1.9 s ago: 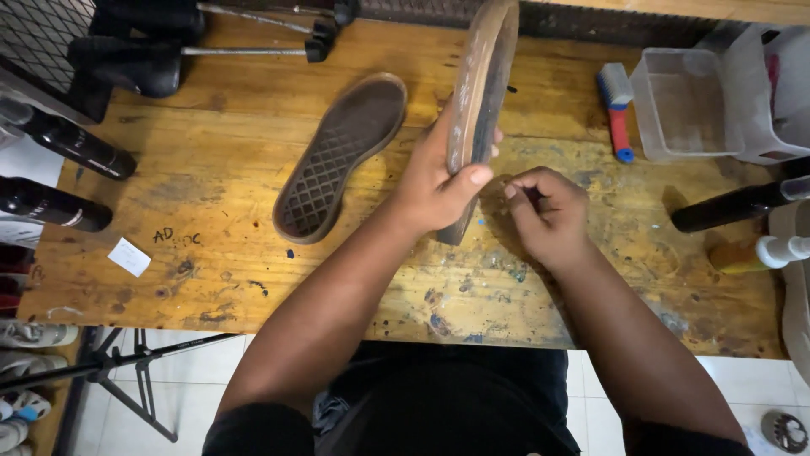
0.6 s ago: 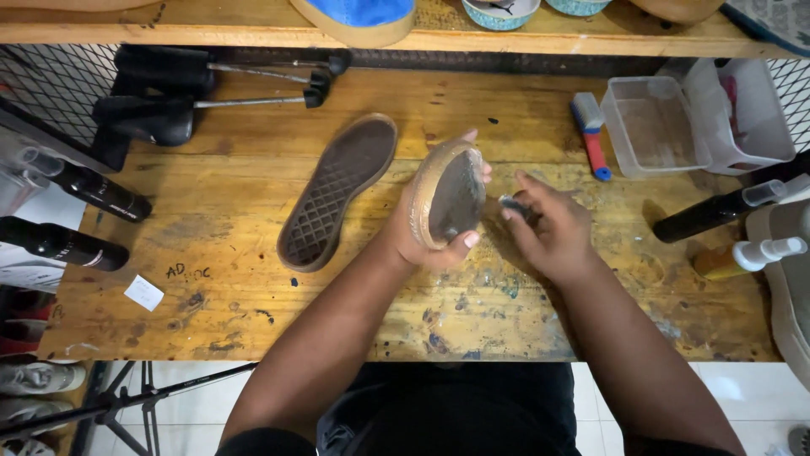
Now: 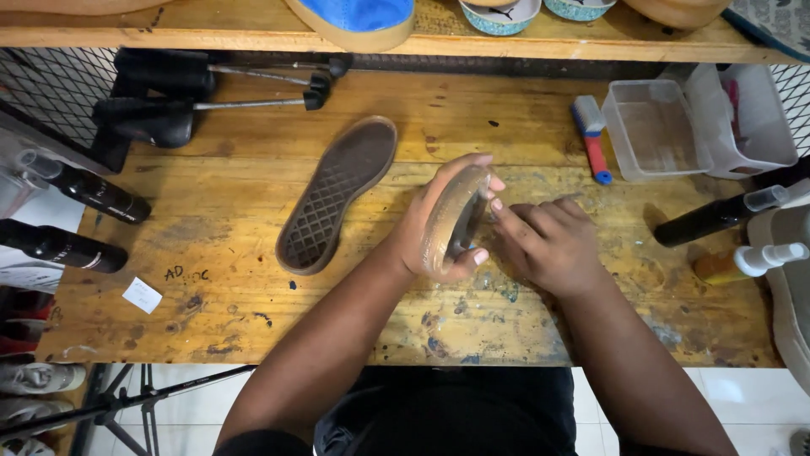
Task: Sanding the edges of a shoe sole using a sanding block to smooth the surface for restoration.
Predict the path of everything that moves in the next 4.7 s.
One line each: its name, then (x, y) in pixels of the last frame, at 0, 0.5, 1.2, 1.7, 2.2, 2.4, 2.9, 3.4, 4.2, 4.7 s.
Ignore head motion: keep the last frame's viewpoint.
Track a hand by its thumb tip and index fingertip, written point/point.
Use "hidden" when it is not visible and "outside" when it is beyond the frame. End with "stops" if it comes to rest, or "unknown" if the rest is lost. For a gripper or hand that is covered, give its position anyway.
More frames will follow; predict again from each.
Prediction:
brown rubber shoe sole: (456, 222) (465, 224) (469, 227) (469, 226) (471, 223) (469, 223) (468, 220) (448, 196) stops
small dark sanding block: hidden hidden hidden hidden hidden hidden (517, 219) (501, 227) (489, 231) (480, 224)
left hand: (489, 251)/(486, 151) (493, 261)/(503, 143) (492, 267)/(501, 147) (495, 266)/(503, 147) (491, 261)/(500, 143) (495, 263)/(503, 146) (496, 260)/(500, 146) (486, 233)/(475, 132) stops
right hand: (507, 222)/(491, 198) (512, 224)/(499, 200) (508, 227)/(500, 204) (506, 225)/(498, 203) (503, 226)/(494, 206) (504, 229)/(497, 206) (512, 225)/(512, 189) (490, 227)/(487, 215) (477, 235)/(475, 228) (482, 236)/(477, 224)

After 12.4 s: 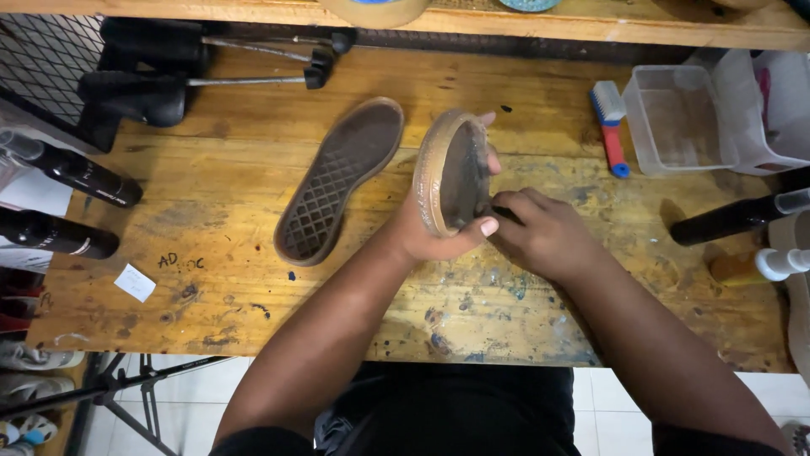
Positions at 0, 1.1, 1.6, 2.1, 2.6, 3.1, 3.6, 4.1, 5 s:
brown rubber shoe sole: (454, 175) (455, 163) (471, 164) (484, 164) (481, 160) (481, 162) (487, 167) (487, 162) (491, 158)
left hand: (495, 217)/(482, 115) (491, 205)/(489, 127) (496, 209)/(507, 154) (501, 213)/(513, 172) (497, 201)/(511, 165) (499, 210)/(507, 142) (503, 215)/(513, 171) (503, 208)/(514, 172) (500, 211)/(517, 156)
right hand: (492, 222)/(487, 218) (491, 223)/(488, 222) (481, 229)/(485, 232) (488, 229)/(490, 232) (485, 236)/(482, 239) (480, 238)/(483, 245) (480, 237)/(485, 245) (483, 235)/(487, 241) (484, 238)/(493, 245)

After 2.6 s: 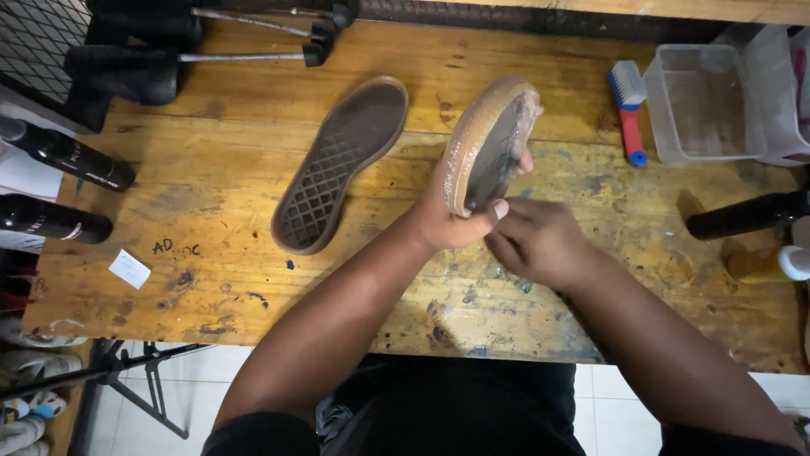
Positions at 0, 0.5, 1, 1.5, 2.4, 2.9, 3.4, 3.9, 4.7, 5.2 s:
left hand: (507, 193)/(523, 154) (509, 202)/(520, 128) (513, 207)/(525, 160) (513, 200)/(527, 162) (510, 204)/(530, 144) (515, 197)/(531, 173) (514, 193)/(534, 146) (516, 196)/(537, 122) (516, 192)/(536, 133) (513, 205)/(525, 150)

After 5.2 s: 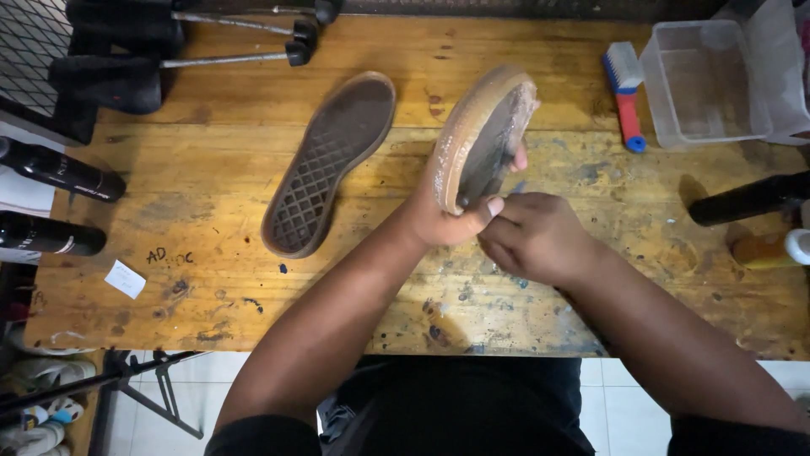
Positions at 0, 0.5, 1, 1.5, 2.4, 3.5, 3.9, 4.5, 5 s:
left hand: (505, 199)/(514, 143) (506, 198)/(516, 150) (505, 195)/(516, 138) (507, 195)/(516, 154) stops

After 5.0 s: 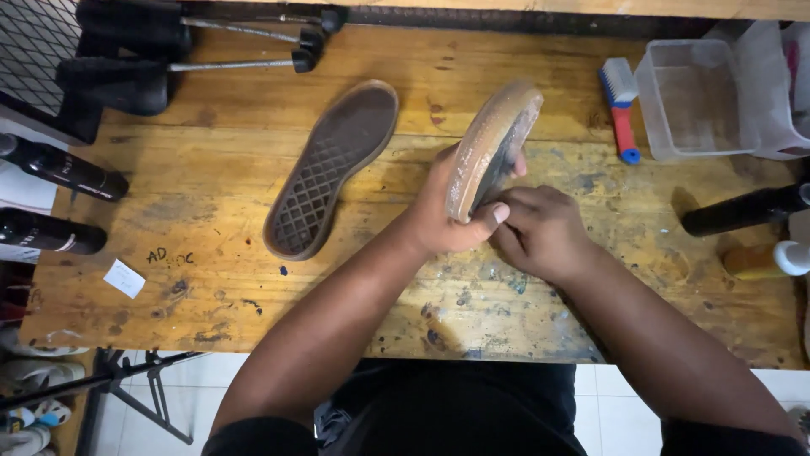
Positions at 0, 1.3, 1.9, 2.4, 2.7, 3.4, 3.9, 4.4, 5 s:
left hand: (508, 203)/(516, 165) (509, 204)/(523, 136) (510, 207)/(523, 130) (510, 203)/(524, 131) (508, 199)/(519, 146) (507, 199)/(514, 163) stops
right hand: (485, 214)/(487, 227) (491, 217)/(490, 225) (493, 217)/(491, 223) (485, 229)/(486, 231) (485, 231)/(483, 226) (484, 231)/(486, 235) (492, 219)/(489, 226) (484, 229)/(485, 238) (483, 230)/(484, 234)

